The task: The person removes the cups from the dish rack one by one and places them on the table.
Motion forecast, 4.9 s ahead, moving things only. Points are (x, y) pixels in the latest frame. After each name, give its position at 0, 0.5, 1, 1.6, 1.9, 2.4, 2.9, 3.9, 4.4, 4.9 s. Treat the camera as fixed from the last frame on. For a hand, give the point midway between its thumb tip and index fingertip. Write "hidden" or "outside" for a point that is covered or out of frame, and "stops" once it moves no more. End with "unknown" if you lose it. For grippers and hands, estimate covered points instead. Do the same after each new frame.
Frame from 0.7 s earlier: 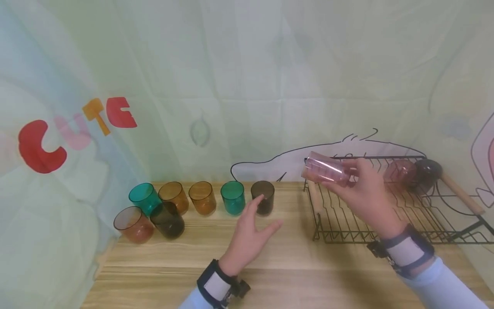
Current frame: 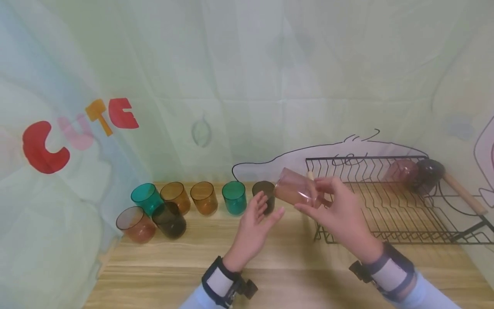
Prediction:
pink translucent cup: (297, 190) (289, 199) (285, 202) (282, 204) (281, 204) (262, 206) (221, 206) (197, 217) stops
left hand: (263, 197) (266, 198) (266, 196) (268, 197) (269, 198) (252, 199) (211, 200) (188, 212) (189, 214) (184, 208)
right hand: (295, 195) (284, 206) (287, 197) (280, 208) (281, 210) (298, 203) (313, 193) (316, 193) stops

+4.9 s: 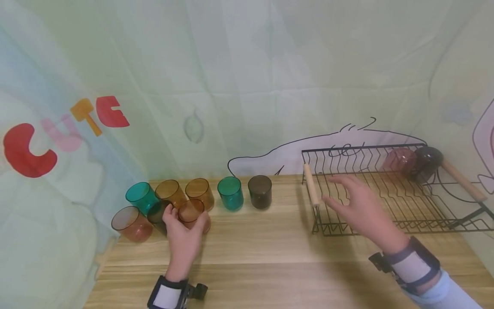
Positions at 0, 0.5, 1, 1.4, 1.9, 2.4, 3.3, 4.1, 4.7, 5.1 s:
pink translucent cup: (398, 160) (398, 160) (398, 160) (397, 160) (395, 161) (393, 162) (372, 160) (338, 159) (308, 173) (293, 183)
left hand: (180, 206) (198, 194) (238, 199) (256, 205) (261, 210) (260, 211) (260, 210) (258, 206) (258, 203) (255, 196)
right hand: (316, 186) (320, 182) (343, 166) (368, 154) (379, 149) (378, 157) (357, 152) (333, 153) (308, 171) (294, 184)

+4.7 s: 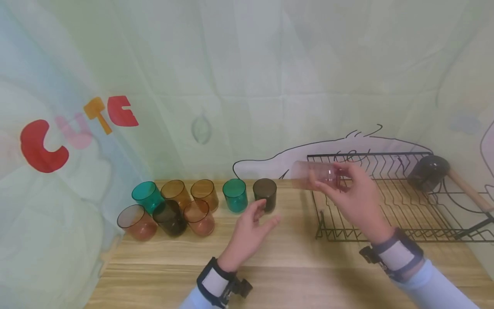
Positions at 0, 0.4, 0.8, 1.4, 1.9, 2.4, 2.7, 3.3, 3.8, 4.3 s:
pink translucent cup: (315, 176) (300, 185) (292, 193) (288, 198) (284, 199) (280, 200) (276, 200) (252, 200) (234, 207) (231, 213)
left hand: (263, 205) (260, 198) (265, 195) (263, 194) (263, 192) (265, 192) (266, 194) (245, 195) (227, 202) (223, 206)
right hand: (314, 175) (300, 187) (291, 196) (286, 202) (284, 206) (281, 209) (280, 211) (304, 192) (321, 187) (320, 188)

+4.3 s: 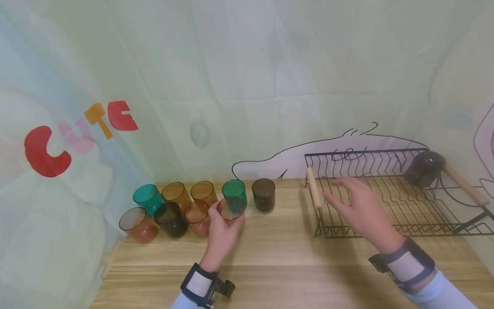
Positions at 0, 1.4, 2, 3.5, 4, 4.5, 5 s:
dark smoky cup: (425, 169) (425, 169) (425, 169) (417, 169) (417, 169) (416, 171) (398, 159)
left hand: (223, 207) (219, 203) (245, 192) (268, 215) stops
right hand: (318, 186) (316, 188) (323, 179) (397, 157) (404, 160) (405, 163) (388, 151)

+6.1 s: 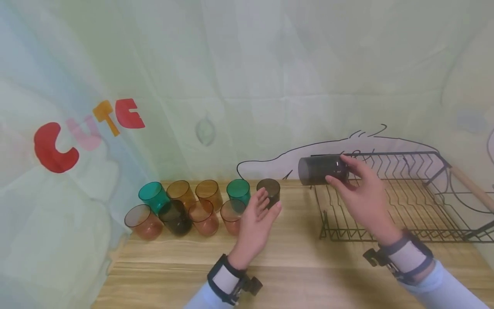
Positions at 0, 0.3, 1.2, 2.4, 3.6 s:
dark smoky cup: (323, 170) (305, 180) (292, 191) (282, 194) (270, 214)
left hand: (262, 193) (265, 192) (267, 188) (264, 187) (263, 209)
right hand: (323, 168) (307, 178) (294, 191) (290, 201) (308, 202)

